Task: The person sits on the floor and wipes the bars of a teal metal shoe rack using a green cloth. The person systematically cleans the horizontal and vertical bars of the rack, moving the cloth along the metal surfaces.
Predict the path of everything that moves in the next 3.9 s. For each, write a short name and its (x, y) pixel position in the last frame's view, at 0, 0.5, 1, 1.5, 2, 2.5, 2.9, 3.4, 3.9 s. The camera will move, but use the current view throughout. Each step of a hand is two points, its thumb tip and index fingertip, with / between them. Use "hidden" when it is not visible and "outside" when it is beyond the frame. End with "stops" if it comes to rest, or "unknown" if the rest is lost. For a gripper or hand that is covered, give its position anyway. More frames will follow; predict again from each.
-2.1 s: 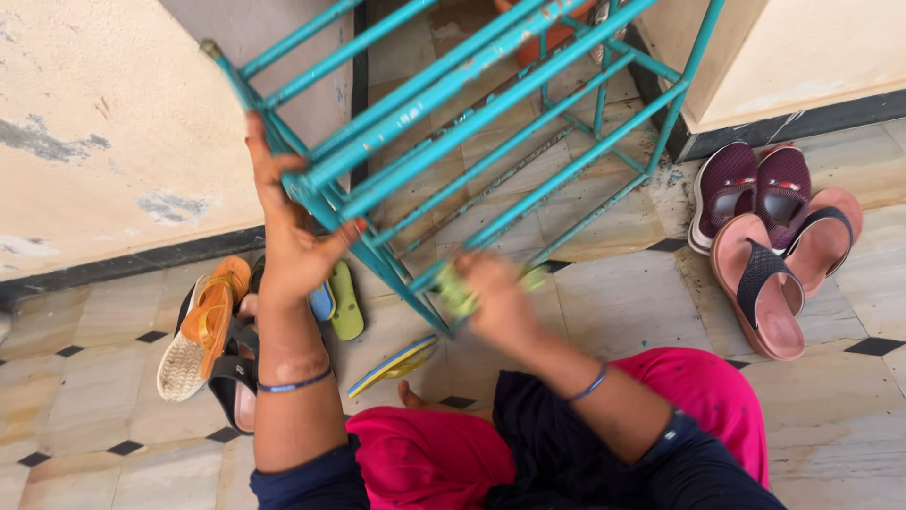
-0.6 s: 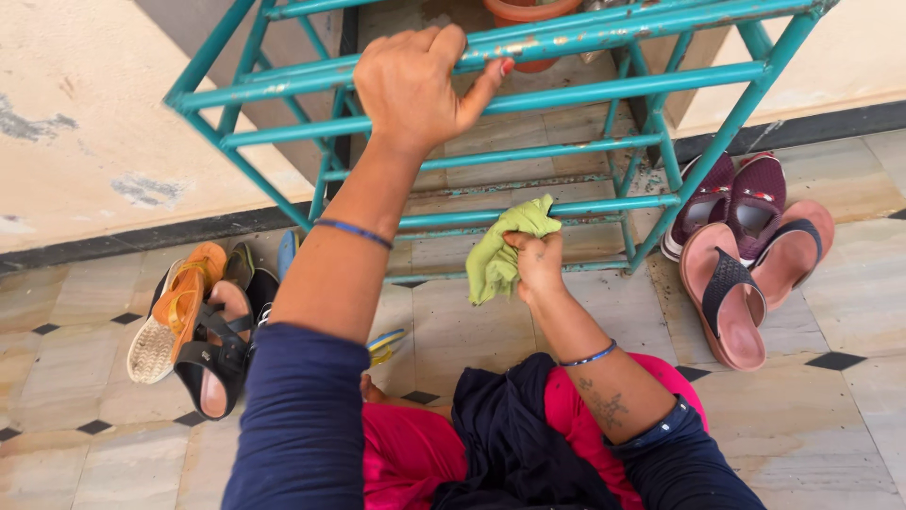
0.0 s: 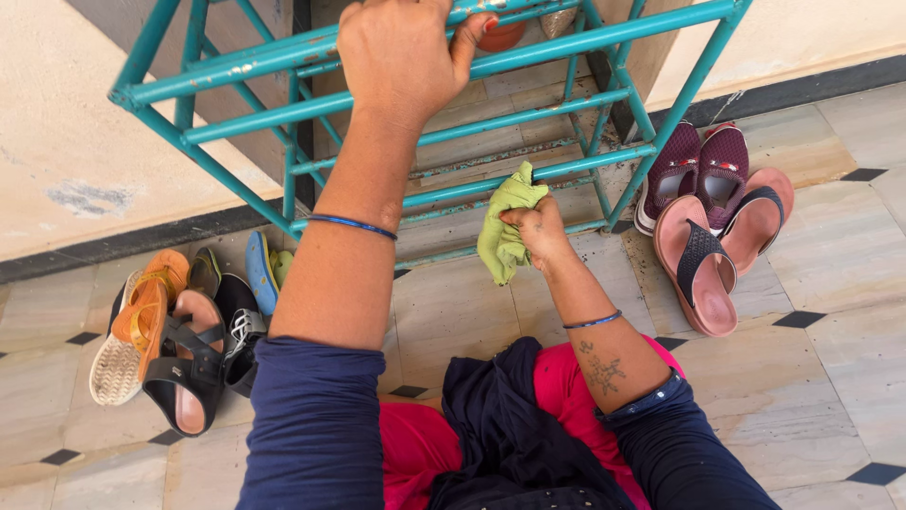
teal metal shoe rack: (446, 99) (427, 110) (427, 110) (409, 116) (396, 127) (410, 113) (412, 114) (425, 114) (429, 113)
green cloth: (507, 222) (530, 223) (725, 79) (573, 15) (217, 121) (285, 107) (578, 43) (633, 138) hidden
left hand: (490, 16)/(444, 8) (492, 92)/(458, 2) (88, 75)/(93, 80) (110, 78)/(141, 104) (42, 119)/(31, 60) (128, 99)/(130, 80) (158, 97)/(137, 84) (157, 101)/(141, 82) (168, 103)/(152, 80)
right hand: (505, 215)/(508, 192) (543, 227)/(545, 180) (756, 112)/(766, 77) (554, 49)/outside (199, 185)/(146, 143) (277, 147)/(218, 103) (552, 78)/(530, 34) (620, 165)/(641, 116) unknown

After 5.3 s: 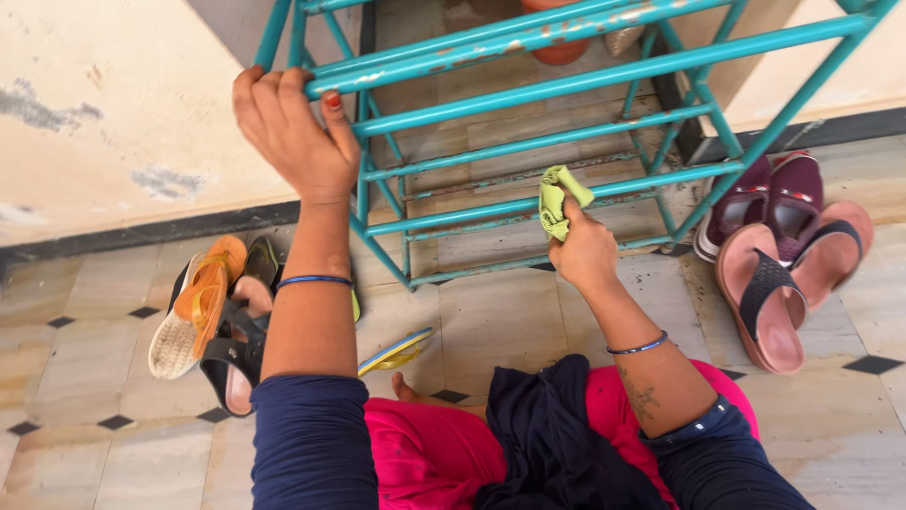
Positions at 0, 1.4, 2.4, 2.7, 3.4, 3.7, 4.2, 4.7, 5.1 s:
teal metal shoe rack: (538, 113) (445, 153) (475, 142) (497, 135) (504, 132) (515, 116) (518, 100) (535, 108) (540, 115)
green cloth: (561, 198) (393, 229) (368, 156) (275, 136) (612, 96) (860, 68) (337, 88) (393, 111) (622, 58)
left hand: (329, 93)/(306, 77) (301, 261)/(333, 210) (345, 251)/(339, 217) (364, 246)/(338, 215) (365, 243)/(337, 214) (366, 242)/(340, 212) (370, 238)/(352, 213) (367, 239)/(347, 216) (376, 236)/(355, 215)
right hand: (556, 242)/(562, 194) (394, 271)/(399, 221) (356, 199)/(344, 161) (294, 179)/(267, 165) (605, 115)/(600, 74) (827, 131)/(842, 67) (392, 157)/(320, 112) (423, 124)/(394, 115) (640, 85)/(637, 65)

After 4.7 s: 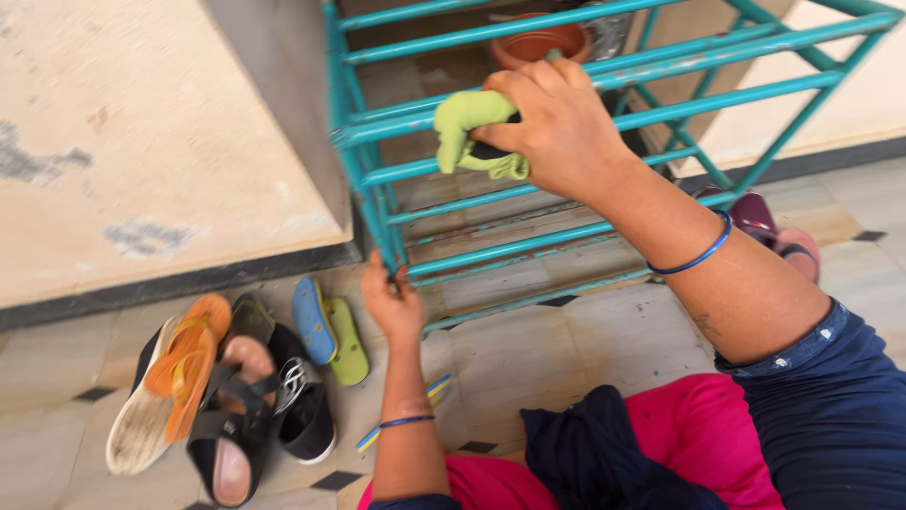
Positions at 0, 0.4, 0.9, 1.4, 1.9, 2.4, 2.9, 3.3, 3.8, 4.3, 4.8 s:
teal metal shoe rack: (566, 135) (568, 142) (567, 146) (546, 146) (551, 145) (546, 144) (546, 150) (547, 156) (547, 156) (539, 161) (538, 168)
green cloth: (477, 130) (657, 85) (846, 55) (732, 193) (601, 217) (579, 227) (554, 239) (553, 287) (509, 246) (574, 225) (523, 240)
left hand: (397, 272)/(379, 250) (406, 269)/(386, 248) (401, 267)/(379, 244) (391, 272)/(362, 250) (394, 254)/(364, 242) (389, 261)/(354, 247) (394, 261)/(355, 251) (448, 297)/(431, 290) (500, 251)/(489, 242) (575, 244)/(594, 206) (535, 264)/(540, 218)
right hand: (504, 141)/(479, 134) (673, 105)/(670, 90) (819, 102)/(828, 77) (712, 215)/(733, 179) (598, 261)/(609, 218) (581, 251)/(582, 237) (547, 263)/(549, 254) (563, 257)/(555, 235) (611, 210)/(608, 192) (601, 238)/(606, 206) (595, 242)/(599, 205)

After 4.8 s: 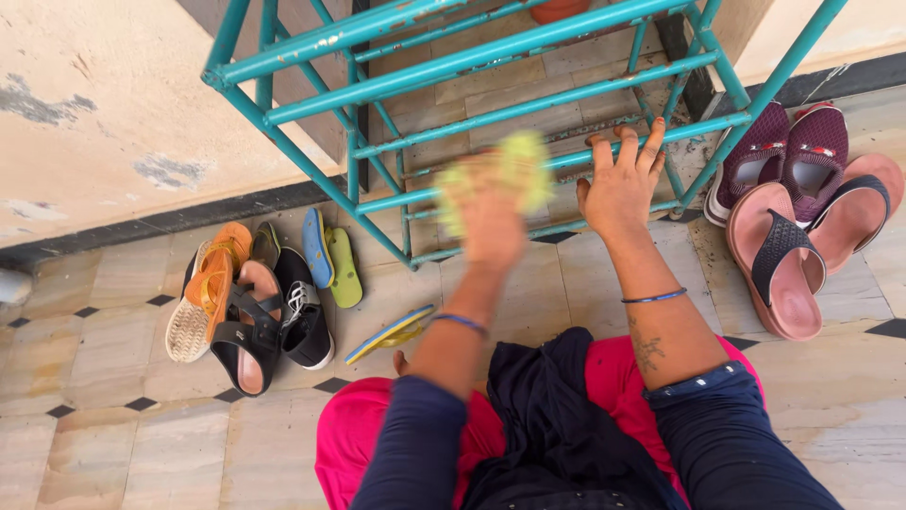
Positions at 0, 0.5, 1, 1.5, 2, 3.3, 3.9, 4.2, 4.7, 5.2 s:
teal metal shoe rack: (524, 92) (540, 104) (515, 128) (512, 161) (520, 158) (518, 159) (518, 159) (488, 153) (493, 163) (498, 156)
green cloth: (493, 181) (371, 254) (391, 238) (511, 267) (457, 241) (524, 246) (489, 253) (560, 216) (402, 251) (638, 215)
left hand: (507, 209)/(512, 157) (377, 257)/(360, 236) (410, 252)/(393, 222) (501, 262)/(496, 247) (448, 235)/(433, 219) (502, 232)/(512, 227) (477, 227)/(481, 216) (432, 199)/(422, 175) (450, 213)/(439, 170) (453, 216)/(437, 166)
right hand: (585, 186)/(592, 141) (593, 182)/(613, 151) (608, 191)/(619, 163) (599, 190)/(605, 160) (598, 190)/(609, 158) (557, 206)/(560, 175) (502, 249)/(499, 239) (549, 219)/(562, 206) (425, 242)/(418, 217) (643, 241)/(646, 238)

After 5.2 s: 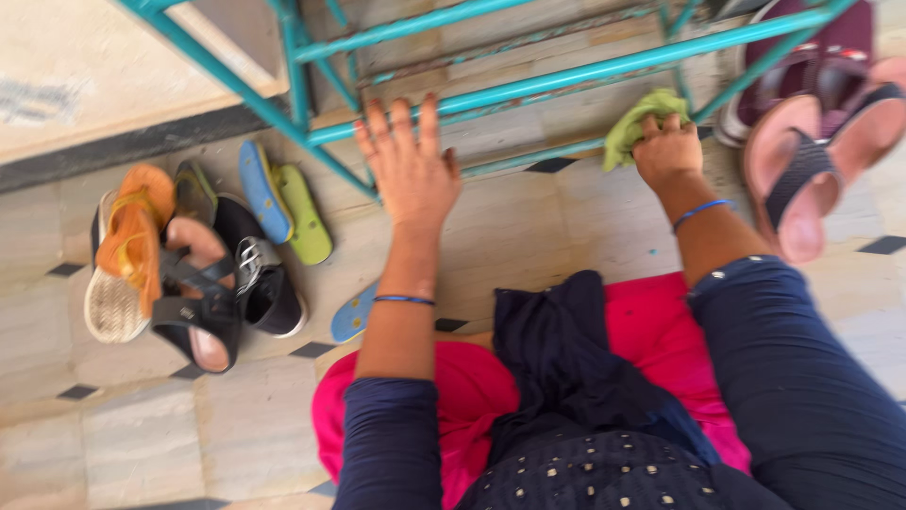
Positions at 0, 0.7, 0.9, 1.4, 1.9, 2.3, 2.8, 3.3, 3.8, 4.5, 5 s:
teal metal shoe rack: (495, 71) (487, 33) (484, 15) outside outside outside outside outside outside outside outside
green cloth: (641, 125) (720, 98) outside outside (775, 23) (571, 159) (517, 172) (497, 154) (642, 28) (596, 36) (520, 68)
left hand: (450, 154)/(428, 94) (447, 165)/(412, 94) (452, 162)/(412, 90) (491, 117)/(400, 92) (431, 57)/(360, 42) (421, 37)/(365, 30) (421, 46)/(366, 54) outside/(345, 2) outside outside (260, 8)/(312, 25)
right hand: (647, 154)/(648, 150) (735, 76)/(724, 71) outside outside (753, 41)/(791, 2) (553, 176)/(574, 135) (514, 190)/(520, 146) (490, 187)/(503, 134) (590, 52)/(630, 11) (557, 80)/(584, 23) (496, 118)/(516, 67)

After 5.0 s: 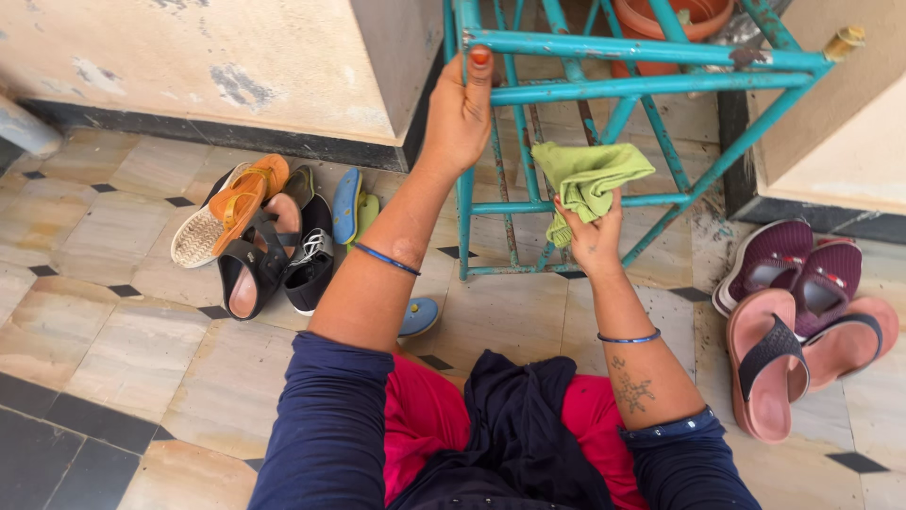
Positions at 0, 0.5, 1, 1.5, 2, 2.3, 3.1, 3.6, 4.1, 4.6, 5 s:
teal metal shoe rack: (609, 120) (592, 118) (535, 121) (507, 123) (514, 132) (503, 143) (502, 125) (534, 130) (550, 126) (564, 139) (583, 146)
green cloth: (589, 176) (581, 179) (466, 116) (612, 108) (675, 131) (681, 133) (561, 86) (779, 102) (683, 195) (650, 240) (657, 235)
left hand: (483, 53)/(488, 82) (465, 58)/(434, 29) (393, 52)/(457, 45) (445, 52)/(447, 52) (446, 57)/(448, 57) (443, 59)/(448, 54) (447, 55)/(450, 49) (451, 53)/(451, 50) (451, 56)/(450, 52) (462, 50)/(454, 30) (467, 60)/(417, 25)
right hand: (559, 202)/(586, 174) (558, 204)/(586, 171) (473, 129)/(470, 102) (608, 148)/(620, 94) (694, 152)/(686, 108) (699, 154)/(690, 114) (596, 120)/(577, 73) (771, 125)/(830, 69) (669, 235)/(700, 185) (642, 250)/(657, 227) (628, 247)/(657, 229)

